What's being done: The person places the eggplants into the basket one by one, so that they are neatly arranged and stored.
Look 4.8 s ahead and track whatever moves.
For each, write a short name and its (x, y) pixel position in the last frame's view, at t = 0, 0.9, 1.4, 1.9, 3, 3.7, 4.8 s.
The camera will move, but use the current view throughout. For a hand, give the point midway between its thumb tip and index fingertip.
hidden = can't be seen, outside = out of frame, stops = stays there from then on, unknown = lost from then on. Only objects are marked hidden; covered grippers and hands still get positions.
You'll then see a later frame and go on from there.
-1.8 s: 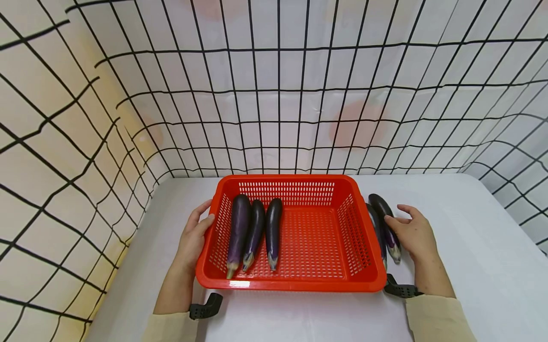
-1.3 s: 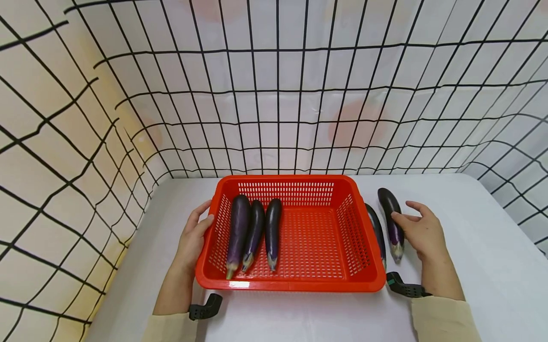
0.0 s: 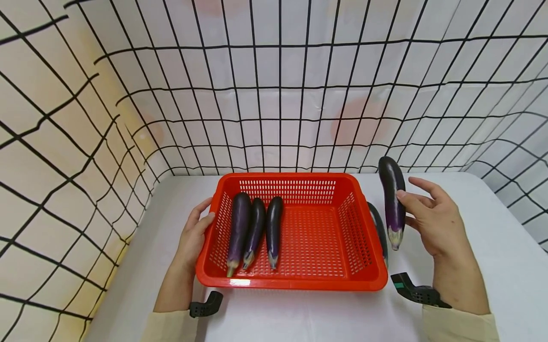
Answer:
slender purple eggplant: (395, 200) (336, 188) (303, 208) (298, 220) (292, 231) stops
right hand: (406, 183) (340, 169) (306, 191) (299, 201) (295, 210) (295, 213) (312, 186)

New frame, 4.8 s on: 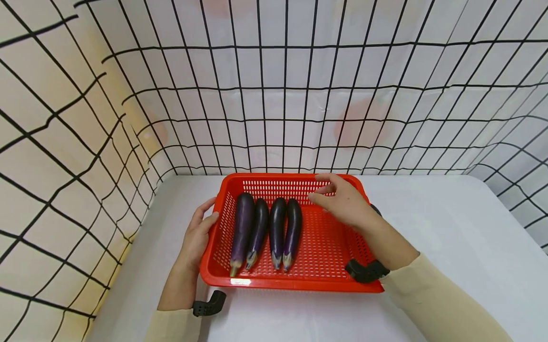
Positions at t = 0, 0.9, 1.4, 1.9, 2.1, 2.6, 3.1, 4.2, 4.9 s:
curved dark purple eggplant: (376, 210) (376, 210) (376, 210) (376, 210) (376, 210) (388, 237) (387, 236) (397, 234) (412, 220)
right hand: (315, 187) (384, 176) (402, 195) (387, 214) (384, 216) (382, 220) (384, 220) (398, 215) (415, 200)

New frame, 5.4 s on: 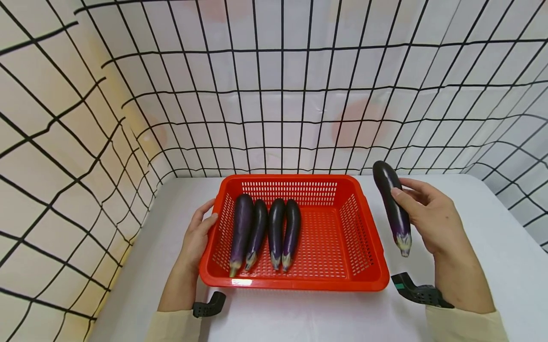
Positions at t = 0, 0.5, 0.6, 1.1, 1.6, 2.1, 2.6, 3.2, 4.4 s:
curved dark purple eggplant: (395, 206) (358, 197) (352, 197) (319, 213) (314, 228) (310, 233) stops
right hand: (399, 183) (361, 171) (355, 171) (320, 189) (315, 205) (311, 212) (311, 214) (314, 207) (382, 174)

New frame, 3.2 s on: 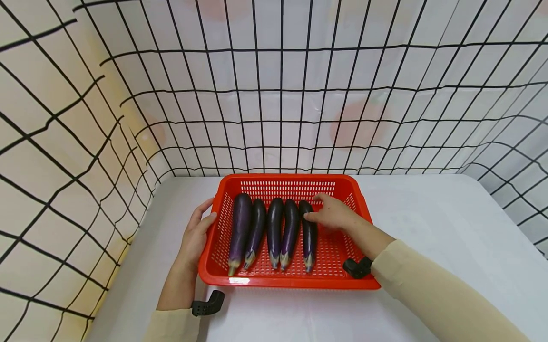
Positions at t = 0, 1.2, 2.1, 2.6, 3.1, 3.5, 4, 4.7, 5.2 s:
blackish purple eggplant: hidden hidden hidden (373, 221) (382, 239) (384, 239) (392, 232) (398, 201) (359, 192)
right hand: (313, 206) (380, 174) (367, 217) (374, 216) (373, 218) (378, 221) (394, 211) (405, 177) (367, 167)

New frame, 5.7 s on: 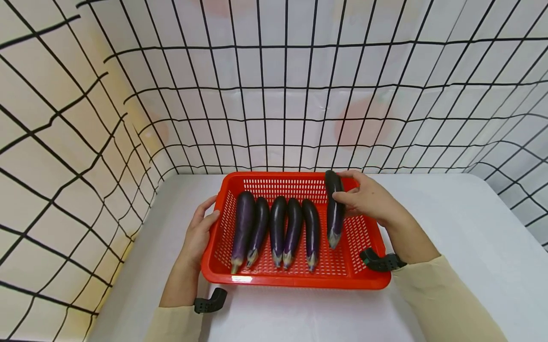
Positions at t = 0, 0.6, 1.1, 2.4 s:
blackish purple eggplant: (336, 208) (328, 223) (327, 228) (328, 233)
right hand: (338, 185) (327, 201) (325, 207) (325, 213)

